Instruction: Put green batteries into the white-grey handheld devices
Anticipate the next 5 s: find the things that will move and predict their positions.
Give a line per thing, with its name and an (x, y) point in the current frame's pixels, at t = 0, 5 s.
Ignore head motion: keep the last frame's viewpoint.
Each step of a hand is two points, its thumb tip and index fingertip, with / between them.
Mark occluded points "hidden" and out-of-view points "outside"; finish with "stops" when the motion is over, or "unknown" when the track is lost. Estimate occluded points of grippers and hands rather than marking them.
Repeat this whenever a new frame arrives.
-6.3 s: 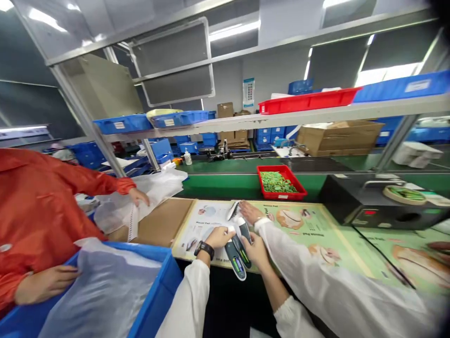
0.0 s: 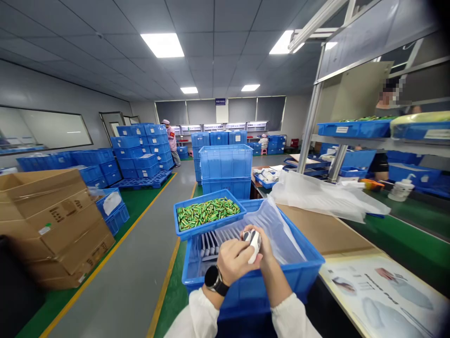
left hand: (257, 255)/(256, 251) (221, 216)/(219, 213)

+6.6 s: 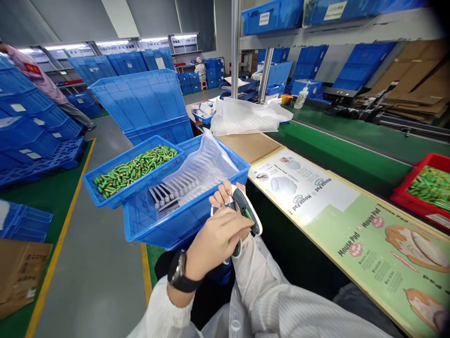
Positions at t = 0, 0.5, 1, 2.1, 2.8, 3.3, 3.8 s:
bunch of white-grey handheld devices: (243, 216) (245, 229) (261, 211) (273, 221) (263, 219) (255, 218) (263, 226)
green battery: (248, 215) (261, 214) (270, 214) (295, 223) (282, 226) (271, 229) (277, 235)
green battery: hidden hidden hidden hidden hidden (245, 230) (263, 239)
left hand: (247, 228)/(256, 224) (261, 222)/(256, 216) (290, 255)/(270, 207) (197, 175)/(198, 169) (153, 154)/(152, 152) (242, 240)/(245, 237) (253, 262)/(267, 244)
right hand: (237, 181)/(231, 194) (241, 197)/(233, 204) (256, 184)/(252, 197) (290, 181)/(278, 192) unknown

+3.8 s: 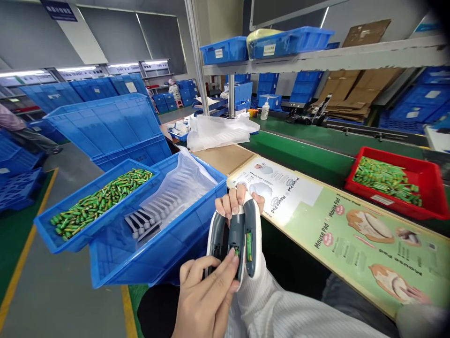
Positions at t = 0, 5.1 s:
left hand: (230, 280)/(238, 257) (244, 265)/(260, 262)

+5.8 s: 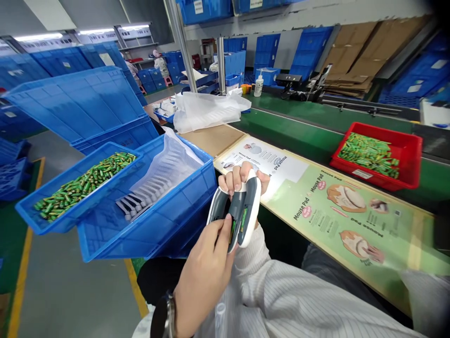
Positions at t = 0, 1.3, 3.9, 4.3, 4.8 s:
bunch of white-grey handheld devices: (236, 212) (237, 191) (228, 195) (225, 201) (219, 208)
green battery: (243, 219) (247, 199) (239, 202) (229, 214) hidden
green battery: (233, 229) (233, 205) (220, 205) (212, 213) (201, 218)
green battery: hidden (230, 202) (217, 203) (210, 211) (199, 215)
green battery: hidden hidden hidden (138, 198) (201, 211)
left hand: (233, 248)/(236, 216) (111, 165)/(110, 167) (101, 162)/(91, 174) (136, 193)/(129, 190) (193, 219)/(202, 213)
right hand: (260, 167)/(247, 181) (267, 155)/(252, 167) (268, 158)/(250, 170) (267, 164)/(249, 174) (254, 173)/(239, 182)

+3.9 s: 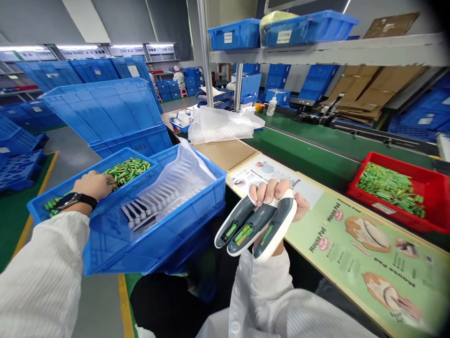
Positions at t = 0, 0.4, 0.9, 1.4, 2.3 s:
bunch of white-grey handheld devices: (255, 225) (255, 234) (250, 243) (245, 249) (232, 235)
green battery: (266, 235) (261, 252) hidden hidden hidden
green battery: (245, 236) (241, 248) (230, 253) (234, 269) hidden
green battery: (242, 233) (238, 244) (228, 248) (231, 265) hidden
green battery: hidden (159, 215) (223, 239) hidden hidden
left hand: (122, 170)/(110, 181) (157, 209)/(151, 206) (214, 247)/(224, 241) (229, 247)/(226, 249) (225, 251)/(228, 249)
right hand: (304, 193)/(279, 200) (307, 202)/(282, 208) (293, 211)/(273, 217) (272, 208)/(259, 217) (241, 194)/(241, 205)

